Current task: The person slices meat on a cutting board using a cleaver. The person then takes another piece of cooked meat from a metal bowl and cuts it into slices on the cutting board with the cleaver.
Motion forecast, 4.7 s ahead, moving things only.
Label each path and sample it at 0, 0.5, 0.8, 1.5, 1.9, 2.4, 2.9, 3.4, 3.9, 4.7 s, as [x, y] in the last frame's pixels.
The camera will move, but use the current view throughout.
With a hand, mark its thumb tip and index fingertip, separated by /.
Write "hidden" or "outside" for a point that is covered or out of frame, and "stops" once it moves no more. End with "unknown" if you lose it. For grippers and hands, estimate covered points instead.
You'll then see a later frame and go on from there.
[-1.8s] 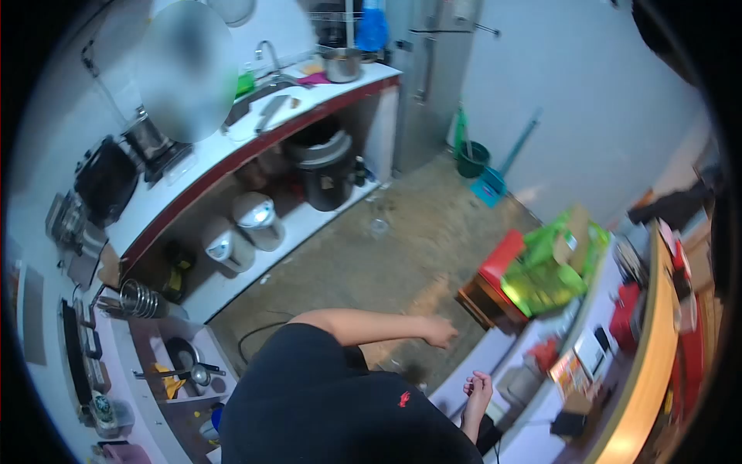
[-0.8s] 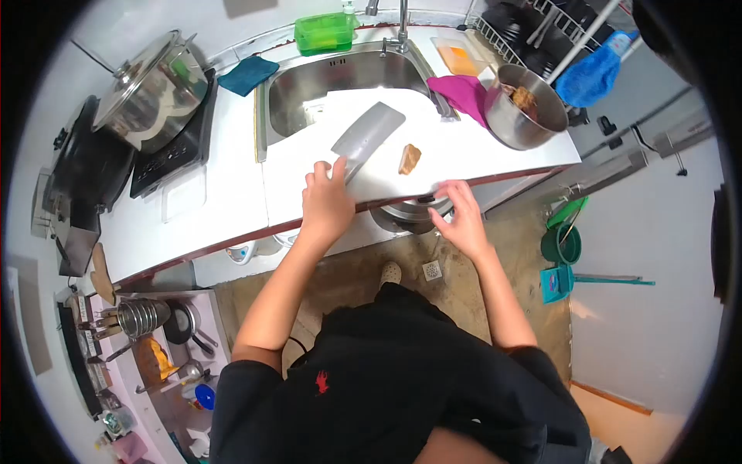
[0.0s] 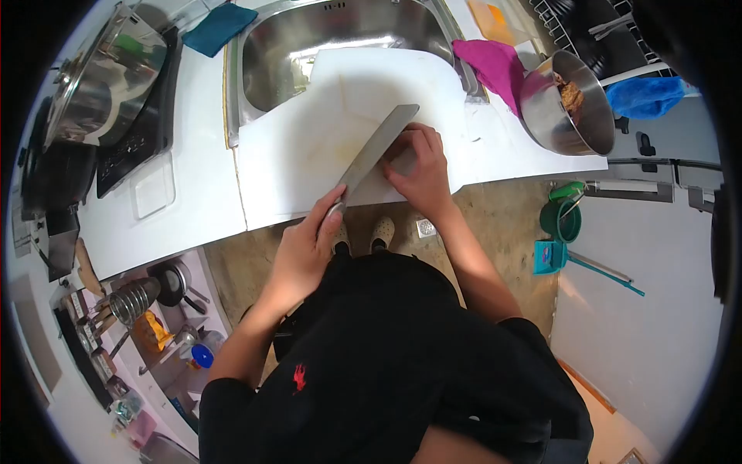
steel cleaver: [369, 157] [373, 183] [375, 182] [380, 172] [392, 150] [375, 172] [390, 150] [391, 146] [371, 173] [387, 148]
chunk of cooked meat: [395, 150] [388, 142] [388, 142] [387, 141] [386, 143] [387, 142] [386, 143] [388, 142] [386, 143] [377, 147]
left hand: [338, 215]/[338, 189] [340, 251]/[338, 218] [344, 251]/[341, 218] [348, 241]/[344, 207] [358, 211]/[359, 185] [339, 241]/[340, 208] [358, 211]/[358, 185] [359, 201]/[360, 174] [337, 237]/[340, 214] [360, 202]/[359, 181]

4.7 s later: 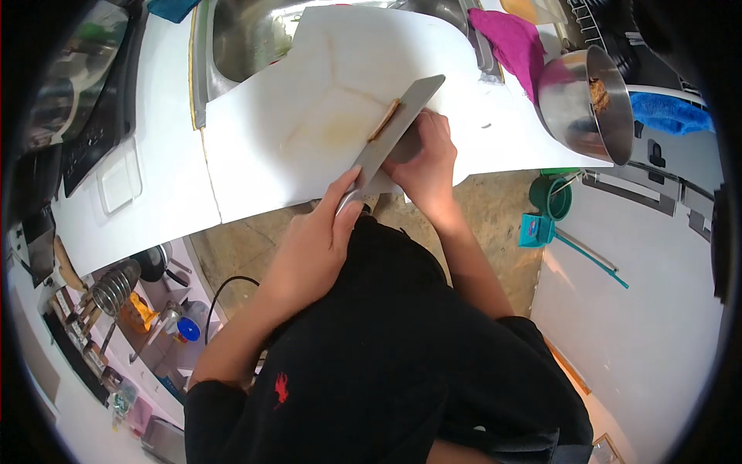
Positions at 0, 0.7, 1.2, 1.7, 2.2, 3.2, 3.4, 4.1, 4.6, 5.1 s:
steel cleaver: [388, 135] [296, 136] [327, 171] [317, 179] [330, 153] [334, 139] [318, 166] [320, 155] [344, 121] [290, 155]
chunk of cooked meat: [374, 127] [366, 131] [340, 129] [340, 130] [340, 129] [339, 131] [336, 133] hidden hidden [351, 142]
slice of cooked meat: hidden hidden hidden hidden hidden hidden hidden [331, 135] [344, 114] [322, 129]
left hand: [354, 204]/[351, 174] [266, 212]/[280, 190] [294, 250]/[292, 210] [289, 261]/[284, 218] [290, 232]/[295, 196] [291, 208]/[300, 176] [278, 244]/[282, 209] [276, 228]/[286, 197] [306, 178]/[314, 153] [251, 202]/[281, 229]
right hand: [384, 149]/[402, 122] [358, 153]/[373, 123] [337, 156]/[348, 121] [328, 161]/[345, 119] [331, 158]/[346, 115] [328, 165]/[343, 121] [329, 165]/[342, 121] [332, 162]/[346, 129] [334, 151]/[352, 116] [334, 159]/[351, 131]

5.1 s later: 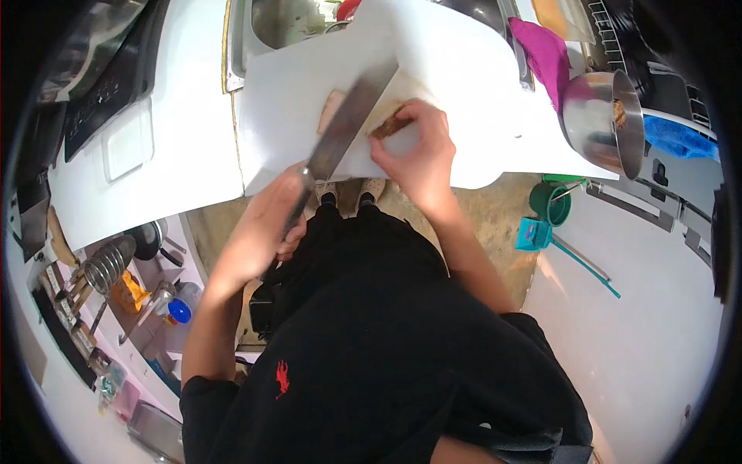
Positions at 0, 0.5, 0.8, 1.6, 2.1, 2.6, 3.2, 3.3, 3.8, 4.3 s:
steel cleaver: [343, 128] [268, 126] [238, 138] [220, 158] [203, 158] [212, 155] [351, 151] [356, 152] [355, 177] [354, 173]
chunk of cooked meat: [391, 125] [379, 143] [379, 143] [379, 143] [379, 143] [379, 143] [388, 134] [385, 133] [373, 129] [373, 127]
slice of cooked meat: [330, 110] [330, 110] [330, 110] [330, 110] [290, 98] [291, 99] [296, 94] stops
slice of cooked meat: [373, 107] [350, 120] [351, 128] [332, 142] [300, 102] [301, 104] stops
left hand: [296, 171]/[321, 204] [221, 176]/[227, 238] [190, 197]/[209, 255] [190, 221]/[210, 280] [174, 226]/[201, 283] [183, 222]/[205, 281] [305, 223]/[317, 193] [313, 223]/[321, 190] [313, 259]/[311, 214] [314, 256]/[310, 212]
right hand: [378, 140]/[401, 114] [376, 125]/[384, 103] [357, 120]/[364, 102] [332, 122]/[334, 102] [313, 89]/[323, 70] [317, 92]/[321, 77] [377, 149]/[391, 128] [377, 152]/[392, 127] [371, 159]/[383, 125] [367, 155]/[385, 122]

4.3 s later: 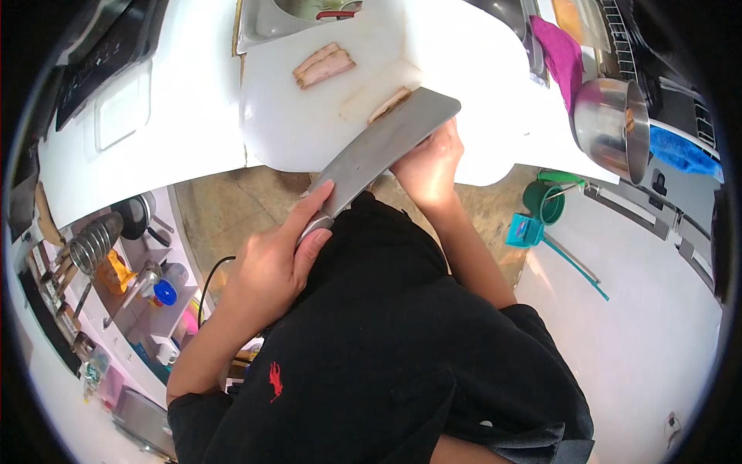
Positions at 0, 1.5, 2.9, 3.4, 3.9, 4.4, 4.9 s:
steel cleaver: [376, 146] [406, 112] [411, 101] [379, 121] [373, 166] [318, 134] [175, 101]
chunk of cooked meat: [390, 104] [389, 104] [400, 118] [395, 118] [388, 118] [380, 118] [380, 118]
slice of cooked meat: hidden hidden [415, 88] [378, 89] [371, 111] [405, 2] [328, 80]
left hand: [325, 233]/[324, 185] [350, 162]/[356, 135] [355, 137]/[366, 116] [317, 186]/[322, 137] [311, 236]/[317, 183] [279, 217]/[275, 168] [163, 201]/[176, 163]
right hand: [384, 131]/[408, 98] [377, 133]/[405, 96] [376, 131]/[400, 108] [453, 113]/[469, 98] [390, 116]/[382, 102] [403, 1]/outside [343, 70]/[344, 67]

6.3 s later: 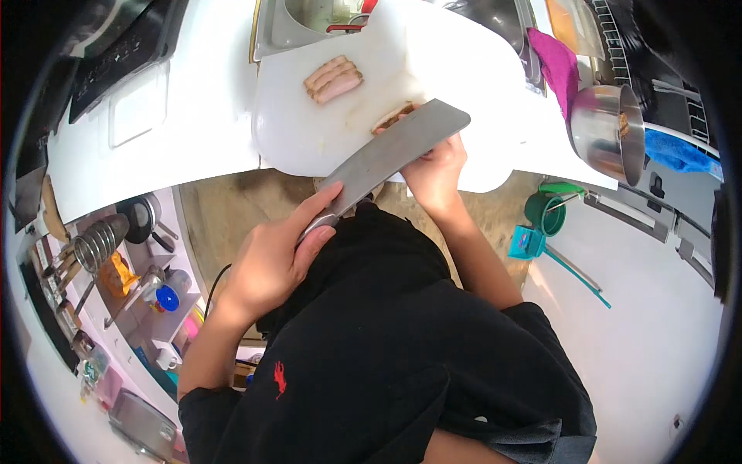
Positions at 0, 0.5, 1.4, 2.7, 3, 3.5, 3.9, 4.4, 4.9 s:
steel cleaver: [383, 153] [374, 148] [373, 135] [413, 104] [397, 108] [393, 176] [376, 167] [364, 171] [380, 133]
chunk of cooked meat: [395, 117] [392, 112] [392, 108] [409, 115] [412, 109] [376, 126] [376, 126] [376, 126] [387, 119]
slice of cooked meat: hidden hidden hidden [407, 98] [398, 100] [385, 144] [353, 124] [331, 99] [344, 95]
left hand: [330, 228]/[332, 183] [321, 220]/[325, 176] [311, 194]/[319, 163] [368, 140]/[375, 120] [345, 155]/[356, 130] [325, 240]/[333, 190] [319, 243]/[321, 194] [308, 245]/[311, 198] [328, 194]/[332, 167]
right hand: [396, 142]/[397, 122] [396, 141]/[405, 111] [388, 140]/[403, 117] [390, 130]/[405, 114] [405, 127]/[418, 110] [423, 142]/[400, 130] [377, 105]/[368, 103] [366, 59]/[368, 56] [412, 135]/[407, 121]

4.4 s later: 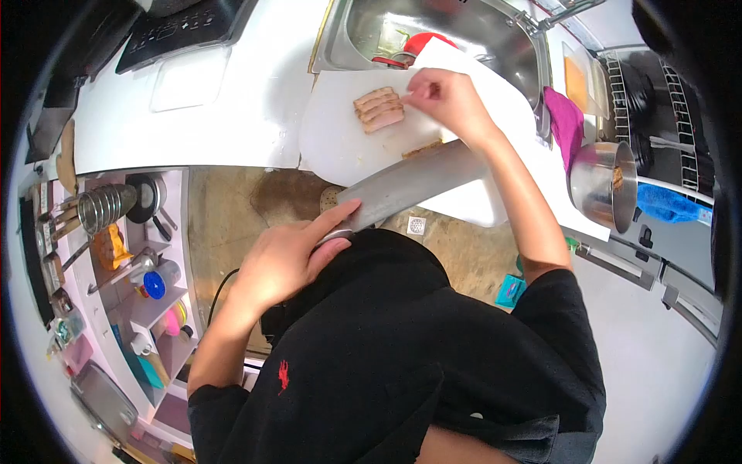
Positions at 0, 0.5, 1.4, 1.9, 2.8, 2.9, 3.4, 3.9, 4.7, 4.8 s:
steel cleaver: [400, 186] [416, 158] [422, 162] [441, 144] [428, 150] [407, 157] [423, 152] [401, 174] [436, 150] [400, 163]
chunk of cooked meat: [423, 148] [431, 145] [443, 140] [444, 133] [432, 142] [427, 145] stops
slice of cooked meat: [384, 121] [370, 132] stops
left hand: [339, 241]/[350, 200] [367, 199]/[370, 178] [370, 207]/[375, 181] [390, 175]/[395, 159] [381, 178]/[386, 163] [354, 194]/[356, 181] [375, 185]/[380, 168] [347, 221]/[351, 195] [387, 178]/[394, 158] [346, 193]/[357, 172]
right hand: [412, 94]/[413, 93] [437, 166]/[436, 154] [426, 170]/[431, 146] [425, 167]/[433, 148] [420, 170]/[428, 157] [414, 171]/[421, 159] [415, 166]/[424, 155] [417, 175]/[421, 153] [417, 168]/[426, 155] [418, 164]/[426, 156]

